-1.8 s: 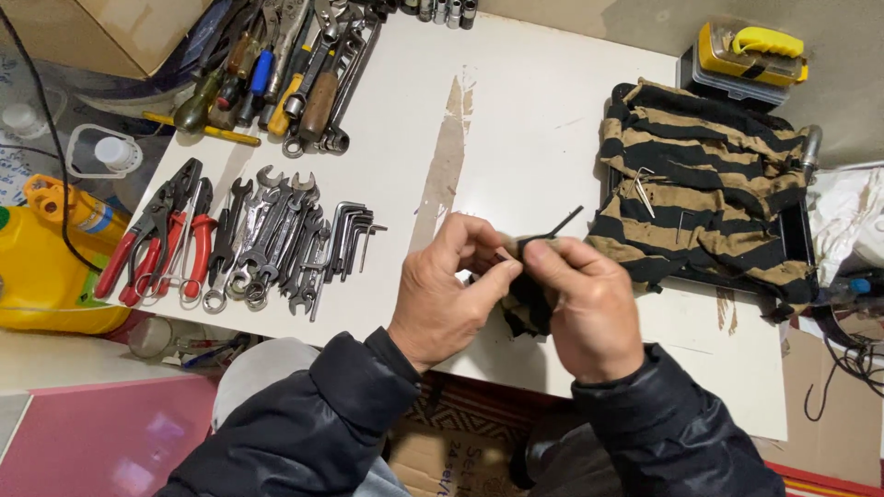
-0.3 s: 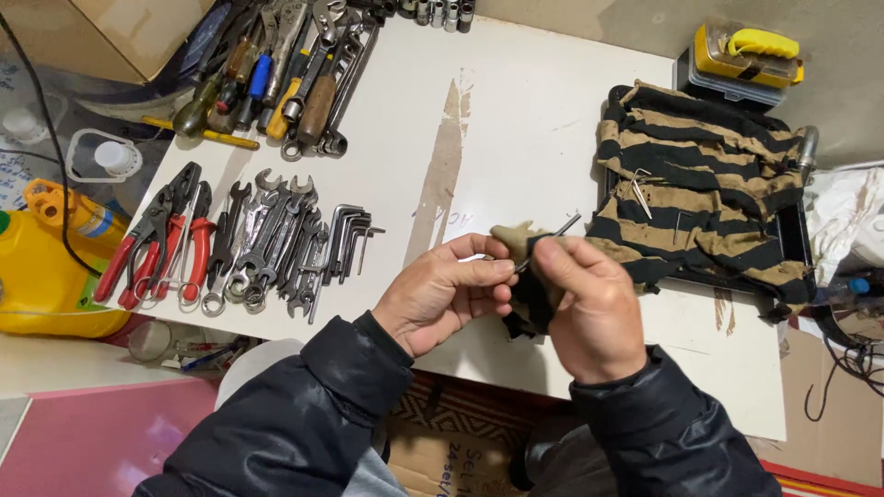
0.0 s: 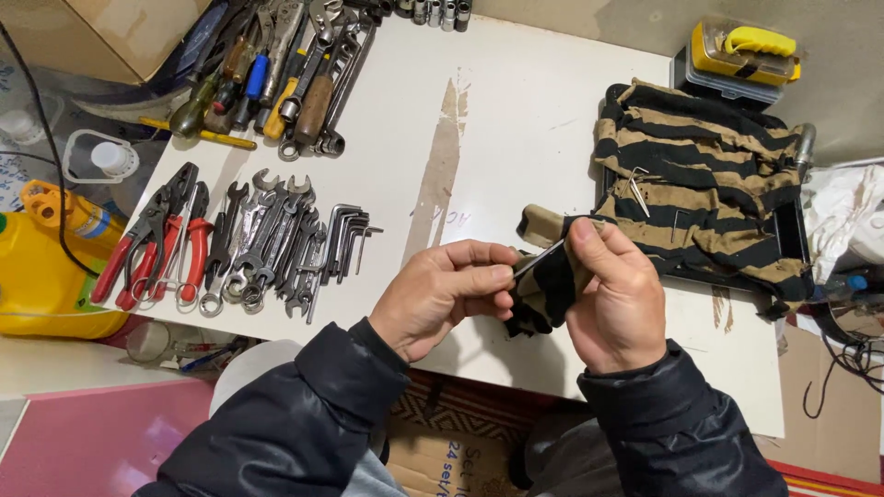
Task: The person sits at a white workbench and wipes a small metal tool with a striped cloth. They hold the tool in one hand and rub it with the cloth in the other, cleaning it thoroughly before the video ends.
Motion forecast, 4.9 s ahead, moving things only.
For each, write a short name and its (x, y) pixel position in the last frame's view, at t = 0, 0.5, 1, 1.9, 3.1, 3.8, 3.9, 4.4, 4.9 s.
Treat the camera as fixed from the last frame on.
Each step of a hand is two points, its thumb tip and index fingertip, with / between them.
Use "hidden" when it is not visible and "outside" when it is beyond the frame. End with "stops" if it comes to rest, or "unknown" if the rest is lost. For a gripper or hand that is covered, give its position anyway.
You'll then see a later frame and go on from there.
black hex key: (539, 257) (535, 258) (524, 258) (510, 247) (508, 254) (523, 247) (523, 246) (521, 250) (523, 256)
black and tan striped wiping cloth: (547, 276) (546, 277) (541, 287) (535, 261) (545, 279) (536, 278) (539, 277) (532, 283) (533, 283)
left hand: (509, 271)/(513, 261) (512, 267)/(519, 289) (498, 266)/(509, 265) (485, 250)/(496, 277) (492, 255)/(506, 271) (504, 258)/(513, 278) (499, 260)/(507, 279) (507, 259)/(509, 275) (517, 269)/(515, 271)
right hand: (581, 221)/(574, 230) (574, 231)/(571, 244) (568, 231)/(563, 256) (561, 230)/(546, 252) (593, 212)/(569, 240) (558, 226)/(549, 246) (571, 222)/(561, 243) (552, 221)/(545, 244) (559, 229)/(549, 250)

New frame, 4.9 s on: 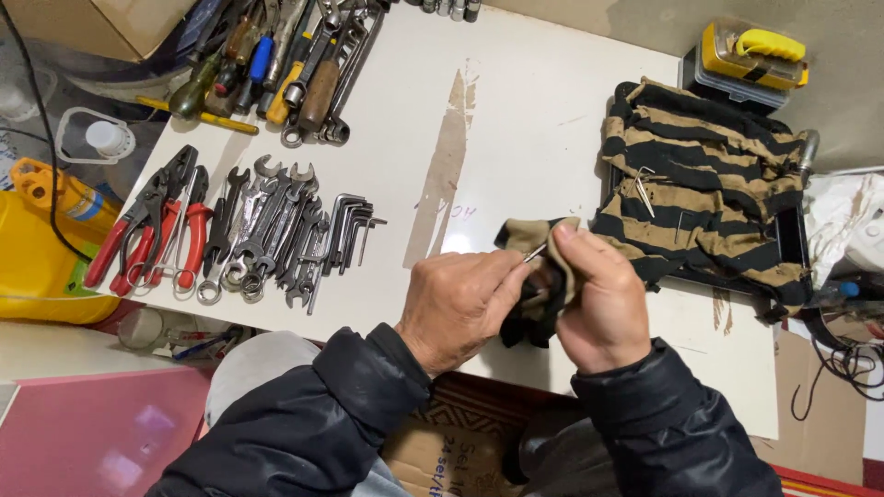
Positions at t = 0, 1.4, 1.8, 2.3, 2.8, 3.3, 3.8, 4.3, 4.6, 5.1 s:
black hex key: (535, 253) (526, 257) (507, 214) (543, 249) (508, 201) (501, 193) (534, 239) (552, 237) (537, 234) (554, 239)
black and tan striped wiping cloth: (540, 280) (534, 293) (541, 279) (522, 273) (511, 280) (508, 281) (518, 285) (535, 281) (540, 277) (532, 282)
left hand: (528, 265)/(525, 267) (502, 262)/(508, 284) (480, 229)/(495, 241) (516, 247)/(524, 257) (484, 218)/(500, 228) (476, 213)/(490, 221) (506, 242)/(516, 257) (518, 260)/(526, 259) (505, 249)/(514, 246) (511, 252)/(513, 252)
right hand: (568, 226)/(558, 248) (563, 249)/(559, 279) (567, 223)/(551, 221) (533, 275)/(548, 208) (540, 258)/(545, 216) (517, 275)/(515, 282) (525, 246)/(548, 282) (548, 234)/(547, 237) (561, 226)/(557, 229) (537, 241)/(546, 245)

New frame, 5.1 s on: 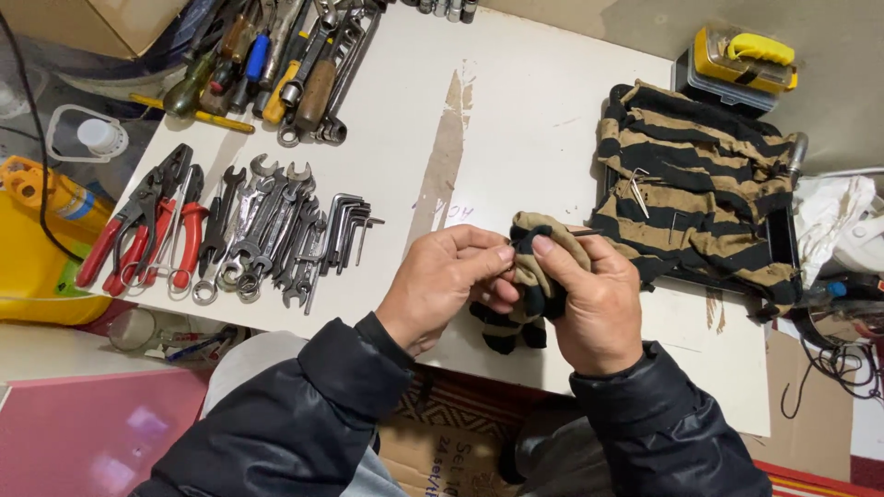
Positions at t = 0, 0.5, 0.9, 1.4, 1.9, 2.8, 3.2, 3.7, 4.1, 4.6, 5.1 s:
black hex key: (552, 237) (512, 251) (531, 240) (529, 234) (527, 229) (503, 269) (511, 268) (510, 254) (516, 258) (524, 263) (522, 283)
black and tan striped wiping cloth: (532, 280) (526, 278) (517, 286) (514, 284) (523, 289) (523, 290) (536, 285) (530, 286) (524, 281) (547, 273) (557, 275)
left hand: (510, 250)/(512, 251) (505, 262)/(507, 271) (493, 258)/(498, 276) (491, 254)/(493, 286) (483, 241)/(476, 201) (489, 270)/(501, 273) (497, 279)/(503, 280) (497, 267)/(505, 268) (504, 270)/(502, 259) (511, 275)/(514, 267) (523, 290)/(527, 281)
right hand: (537, 239)/(545, 244) (529, 243)/(539, 238) (513, 250)/(517, 253) (514, 258)/(520, 246) (540, 249)/(537, 240) (528, 252)/(511, 237) (533, 255)/(527, 243) (541, 260)/(534, 247) (538, 249)/(527, 217) (580, 228)/(573, 206) (590, 221)/(578, 205)

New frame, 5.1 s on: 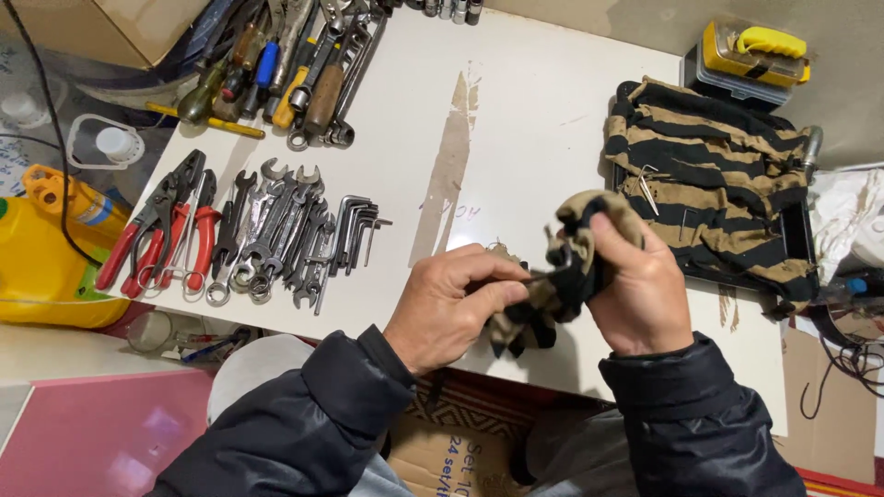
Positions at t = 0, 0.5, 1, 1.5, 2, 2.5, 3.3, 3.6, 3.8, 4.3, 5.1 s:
black hex key: (525, 280) (525, 267) (525, 255) (527, 260) (529, 265) (531, 270) (543, 245) (539, 271) (543, 242) stops
black and tan striped wiping cloth: (561, 272) (536, 276) (540, 276) (530, 287) (541, 287) (549, 282) (536, 289) (549, 284) (542, 289) stops
left hand: (526, 287)/(530, 278) (517, 267)/(513, 257) (514, 270)/(520, 265) (515, 268)/(523, 265) (521, 274)/(527, 276) (521, 282)/(531, 275) (518, 271)/(525, 268) (530, 282)/(539, 282) (521, 276)/(534, 279) (526, 277)/(529, 269) (519, 275)/(529, 279)
right hand: (592, 217)/(581, 201) (539, 241)/(536, 239) (544, 241)/(554, 222) (526, 243)/(530, 241) (541, 244)/(544, 239) (552, 237)/(557, 233) (528, 250)/(536, 246) (556, 238)/(560, 234) (531, 246)/(539, 244) (540, 239)/(541, 237) (536, 251)/(542, 250)

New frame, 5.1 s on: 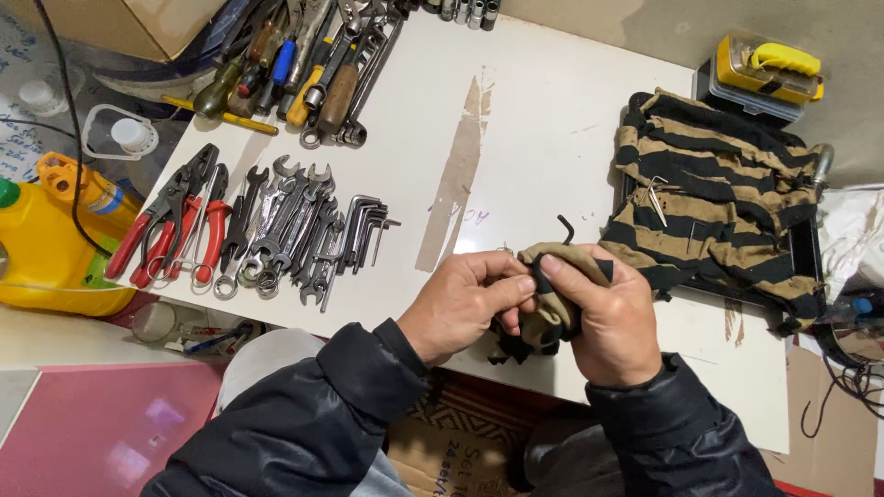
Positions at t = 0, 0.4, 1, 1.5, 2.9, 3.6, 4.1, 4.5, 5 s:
black hex key: (557, 251) (556, 253) (544, 281) (534, 239) (533, 272) hidden hidden (542, 277) (543, 278)
black and tan striped wiping cloth: (550, 298) (549, 297) (561, 292) (560, 283) (551, 302) (552, 292) (559, 292) (563, 283) (552, 288)
left hand: (530, 280)/(540, 285) (535, 283)/(536, 281) (542, 293)/(546, 291) (520, 273)/(519, 264) (526, 286)/(530, 282) (534, 280)/(536, 278) (540, 290)/(546, 287) (538, 281)/(544, 276) (529, 269)/(536, 262)
right hand: (548, 257)/(554, 256) (544, 259)/(551, 260) (570, 248)/(574, 247) (610, 230)/(604, 232) (551, 261)/(538, 279) (554, 251)/(551, 244) (556, 264)/(555, 252) (581, 242)/(564, 235) (557, 255)/(550, 252)

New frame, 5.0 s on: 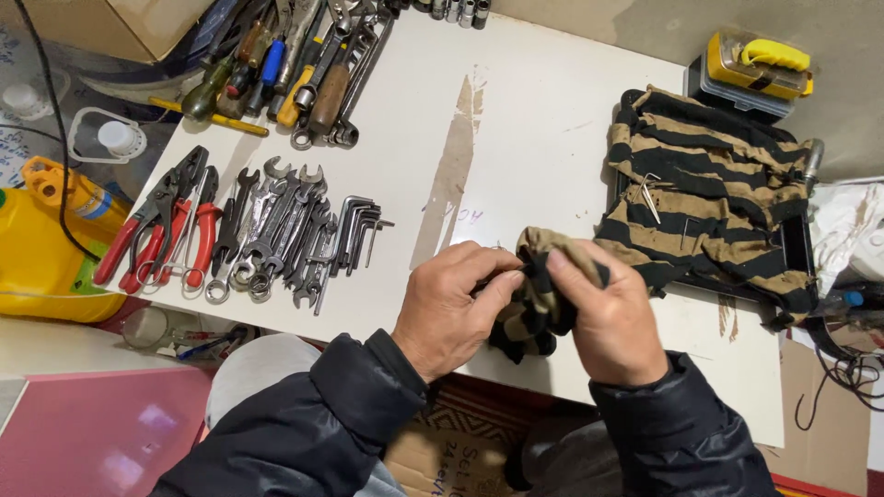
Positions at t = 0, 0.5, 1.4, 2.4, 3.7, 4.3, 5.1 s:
left hand: (518, 272)/(524, 265) (522, 285)/(527, 287) (520, 277)/(524, 280) (523, 291)/(524, 299) (510, 288)/(522, 286) (526, 304)/(523, 306) (526, 307)/(520, 309)
right hand: (546, 257)/(539, 254) (570, 233)/(558, 236) (540, 254)/(534, 254) (536, 267)/(537, 263) (526, 278)/(532, 265) (528, 267)/(536, 271) (528, 270)/(545, 277)

